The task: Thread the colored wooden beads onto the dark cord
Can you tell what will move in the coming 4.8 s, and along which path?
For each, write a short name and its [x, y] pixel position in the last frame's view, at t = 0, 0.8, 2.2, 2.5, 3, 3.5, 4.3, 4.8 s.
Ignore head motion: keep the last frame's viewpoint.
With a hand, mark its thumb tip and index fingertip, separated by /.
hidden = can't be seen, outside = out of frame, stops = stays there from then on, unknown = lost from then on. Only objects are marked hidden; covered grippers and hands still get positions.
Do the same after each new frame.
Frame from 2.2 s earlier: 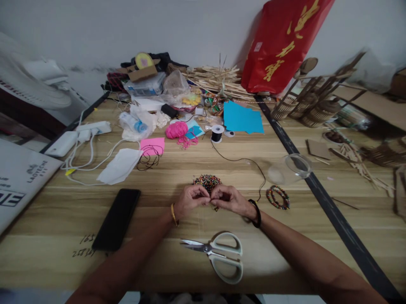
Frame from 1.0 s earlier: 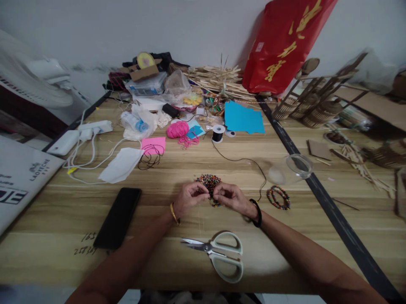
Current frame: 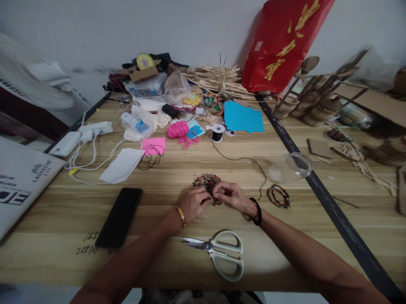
left hand: [211, 201]/[212, 203] [211, 195]/[208, 194] stops

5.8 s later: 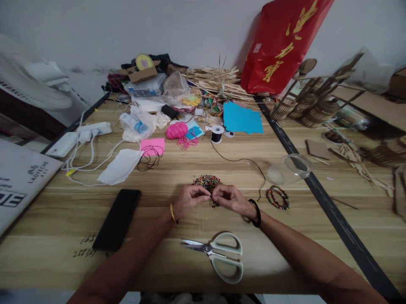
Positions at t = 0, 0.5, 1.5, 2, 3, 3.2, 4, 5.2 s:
dark cord strung with colored beads: [214, 205] [214, 205] [214, 206] [214, 206] [214, 207] [214, 207] [218, 205] [230, 205]
left hand: [212, 199]/[211, 197] [212, 199]/[211, 198] [212, 201]/[211, 198] [213, 201]/[210, 198] [213, 202]/[209, 200] [213, 202]/[209, 201] [211, 206]/[208, 205] [209, 200]/[205, 202]
right hand: [213, 199]/[215, 201] [213, 200]/[214, 201] [213, 199]/[215, 200] [213, 199]/[214, 201] [213, 201]/[214, 200] [213, 203]/[213, 202] [222, 193]/[226, 202] [260, 193]/[256, 194]

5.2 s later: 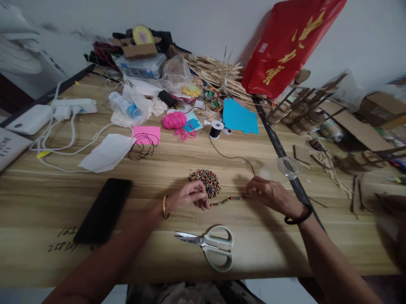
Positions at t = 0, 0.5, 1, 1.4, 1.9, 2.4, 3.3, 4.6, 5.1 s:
dark cord strung with colored beads: [226, 200] [221, 200] [211, 214] [205, 219] [205, 219] [207, 218] [206, 215] stops
left hand: [207, 195]/[203, 197] [206, 199]/[201, 199] [211, 194]/[206, 194] [217, 195]/[210, 196] [218, 202]/[214, 201] [213, 207]/[213, 205] [208, 203]/[210, 205] stops
right hand: [252, 190]/[249, 191] [244, 199]/[243, 201] [229, 209]/[227, 214] [218, 209]/[217, 206] [215, 206]/[217, 210] [217, 206]/[217, 208] stops

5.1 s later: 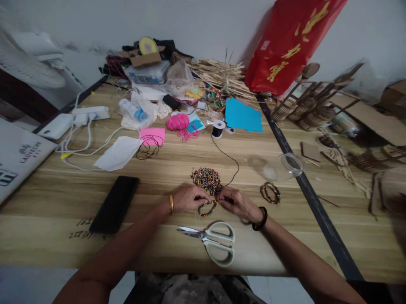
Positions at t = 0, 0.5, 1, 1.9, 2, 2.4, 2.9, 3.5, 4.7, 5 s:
left hand: [208, 201]/[211, 204] [208, 202]/[211, 204] [206, 203]/[209, 206] [204, 204]/[207, 208] [202, 204]/[206, 208] [200, 204]/[205, 208] [201, 206]/[204, 209] [201, 207]/[204, 209] [200, 211]/[202, 214] [199, 210]/[202, 213]

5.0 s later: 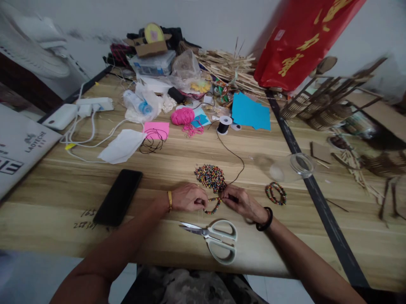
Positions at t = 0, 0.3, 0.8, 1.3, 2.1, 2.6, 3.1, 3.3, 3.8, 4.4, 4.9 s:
left hand: [202, 207]/[205, 211] [202, 207]/[205, 211] [202, 210]/[204, 212] [202, 208]/[203, 211] [205, 210]/[205, 211] [208, 213]/[208, 211] [211, 212]/[209, 212] stops

